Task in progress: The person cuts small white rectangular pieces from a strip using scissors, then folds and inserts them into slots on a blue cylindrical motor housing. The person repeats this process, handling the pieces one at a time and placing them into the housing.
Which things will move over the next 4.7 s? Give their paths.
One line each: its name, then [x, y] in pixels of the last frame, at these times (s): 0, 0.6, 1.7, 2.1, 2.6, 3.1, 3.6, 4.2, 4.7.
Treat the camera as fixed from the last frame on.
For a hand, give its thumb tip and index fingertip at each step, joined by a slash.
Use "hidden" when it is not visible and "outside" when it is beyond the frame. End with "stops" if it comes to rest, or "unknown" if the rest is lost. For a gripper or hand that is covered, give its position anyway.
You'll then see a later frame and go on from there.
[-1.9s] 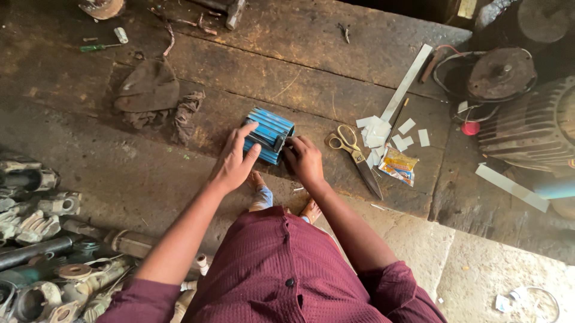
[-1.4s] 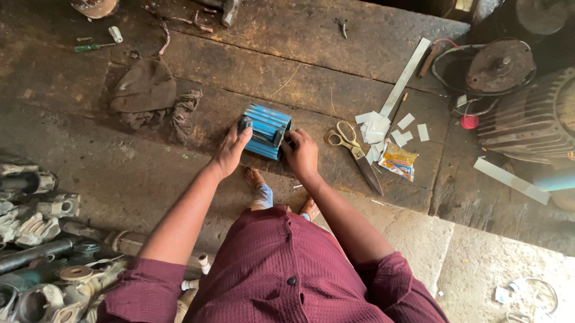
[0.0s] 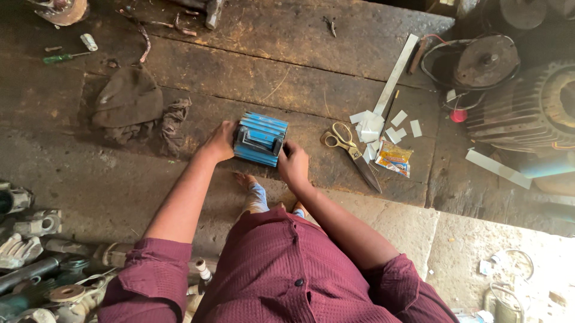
blue finned motor housing: [261, 139] [260, 138] [244, 161] stops
small white insulation piece: hidden hidden [306, 209] [307, 220] [317, 214] [317, 221] [315, 216] [313, 225] [321, 217]
left hand: [238, 138]/[244, 123] [244, 140]/[248, 124] [302, 212]/[301, 205] [302, 222]/[301, 216] [314, 222]/[313, 215] [310, 227]/[307, 222] [309, 221]/[317, 210] [307, 226]/[306, 220] [317, 223]/[315, 219]
right hand: [278, 146]/[280, 148] [311, 138]/[313, 133] [312, 213]/[313, 205] [310, 232]/[311, 224] [323, 218]/[327, 211] [323, 222]/[323, 216] [324, 216]/[325, 206] [318, 231]/[319, 224] [323, 219]/[328, 216]

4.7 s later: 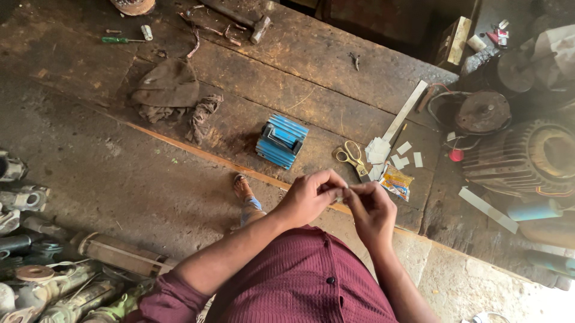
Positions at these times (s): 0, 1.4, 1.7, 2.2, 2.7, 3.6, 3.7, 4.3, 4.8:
brass-handled scissors: [358, 166] [358, 166] [345, 148] [343, 156] [343, 155] [354, 163] [354, 159] [338, 157] [331, 164]
small white insulation piece: [346, 189] [340, 150] [314, 150] [318, 153] [320, 154] hidden hidden [317, 157] [319, 162]
left hand: [343, 193]/[341, 189] [335, 142]/[332, 143] [318, 168]/[318, 164] [312, 174]/[321, 159] [319, 171]/[322, 166] [326, 146]/[326, 146] [322, 149]/[322, 151] [315, 176]/[322, 159] [317, 172]/[319, 168]
right hand: [346, 193]/[351, 192] [344, 156]/[348, 150] [342, 157]/[353, 149] [331, 158]/[340, 154] [333, 157]/[340, 152] [341, 159]/[346, 160] [344, 155]/[351, 157] [330, 158]/[335, 152] [332, 162]/[334, 159]

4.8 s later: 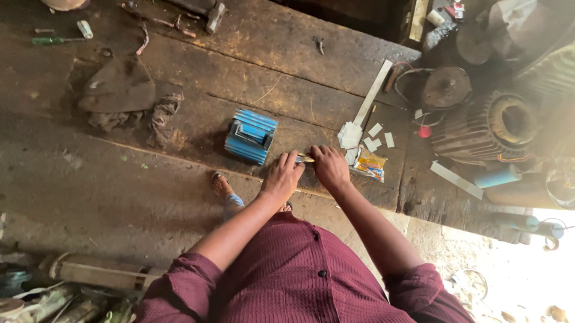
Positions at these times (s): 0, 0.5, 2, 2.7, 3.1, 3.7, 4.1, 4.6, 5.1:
blue finned motor housing: [252, 136] [252, 136] [277, 131] [276, 131] [277, 129] [271, 129] [266, 129] [264, 128] [260, 135]
brass-handled scissors: [312, 160] [327, 153] [343, 155] stops
left hand: [298, 170]/[300, 165] [307, 163]/[311, 158] [295, 121]/[293, 112] [295, 123]/[293, 113] [295, 123]/[292, 112] [277, 111]/[263, 91] [259, 118]/[250, 132] [254, 117]/[247, 123] [230, 124]/[230, 112]
right hand: [312, 157]/[314, 153] [322, 169]/[327, 155] [286, 138]/[287, 133] [285, 140]/[288, 131] [286, 139]/[289, 132] [289, 142]/[288, 135] [280, 149]/[276, 136] [325, 151]/[324, 142] [353, 140]/[362, 137]

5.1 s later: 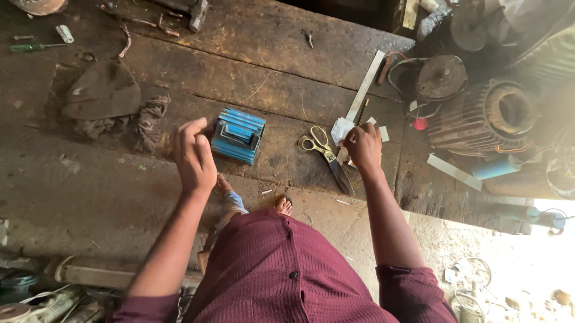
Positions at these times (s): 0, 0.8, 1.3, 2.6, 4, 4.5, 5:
small white insulation piece: hidden [315, 185] [314, 187] [318, 198] [315, 200] [314, 197] [318, 155]
left hand: [203, 135]/[204, 122] [308, 188]/[310, 174] [308, 191]/[309, 184] [315, 200]/[313, 195] [308, 200]/[310, 196] [310, 199]/[308, 196] [310, 156]/[306, 156]
right hand: [341, 142]/[350, 139] [325, 181]/[328, 174] [323, 190]/[323, 183] [324, 200]/[324, 195] [319, 205]/[324, 202] [321, 201]/[324, 196] [319, 164]/[325, 155]

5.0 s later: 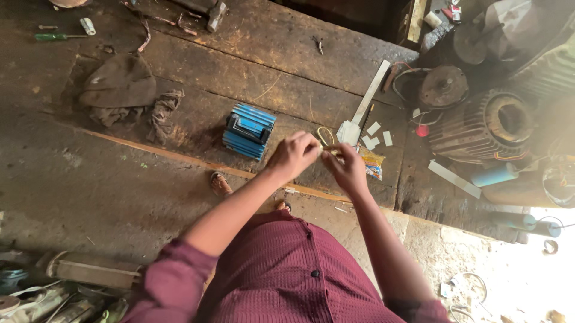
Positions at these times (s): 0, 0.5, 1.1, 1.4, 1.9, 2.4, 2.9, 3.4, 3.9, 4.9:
blue finned motor housing: [249, 132] [249, 132] [249, 132] [249, 132] [249, 132] [249, 132] [249, 132] [249, 132] [249, 132] [262, 140]
brass-handled scissors: [332, 151] [316, 155] [312, 163] [325, 148] [344, 167] [327, 158] [315, 161] [327, 147] [343, 150] [343, 150]
small white insulation piece: [323, 148] [299, 152] [299, 154] [306, 156] [321, 160] [309, 157] [299, 154] [303, 154] [308, 154] [292, 148]
left hand: [315, 148]/[310, 148] [295, 173]/[302, 160] [296, 172]/[301, 161] [301, 166]/[307, 160] [318, 162]/[313, 160] [303, 158]/[302, 158] [290, 174]/[301, 160] [299, 170]/[303, 166] [299, 151]/[300, 146] [259, 103]/[254, 105]
right hand: [323, 157]/[329, 149] [316, 160]/[319, 152] [314, 163]/[315, 153] [318, 152]/[321, 150] [321, 163]/[323, 160] [320, 155]/[328, 154] [311, 163]/[316, 156] [323, 150]/[331, 144] [306, 161]/[311, 144] [293, 151]/[296, 143]

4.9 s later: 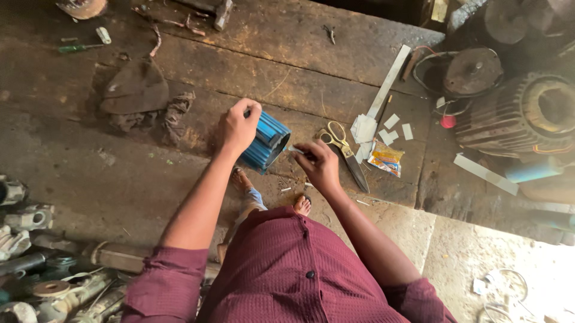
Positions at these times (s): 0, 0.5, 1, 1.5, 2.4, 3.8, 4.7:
small white insulation piece: [293, 150] [290, 139] [283, 136] [282, 136] [279, 137] hidden hidden
right hand: [295, 154]/[297, 145] [283, 144]/[284, 137] [281, 140]/[282, 134] [282, 140]/[281, 131] [278, 146]/[282, 132] [279, 146]/[278, 139] [290, 150]/[288, 143]

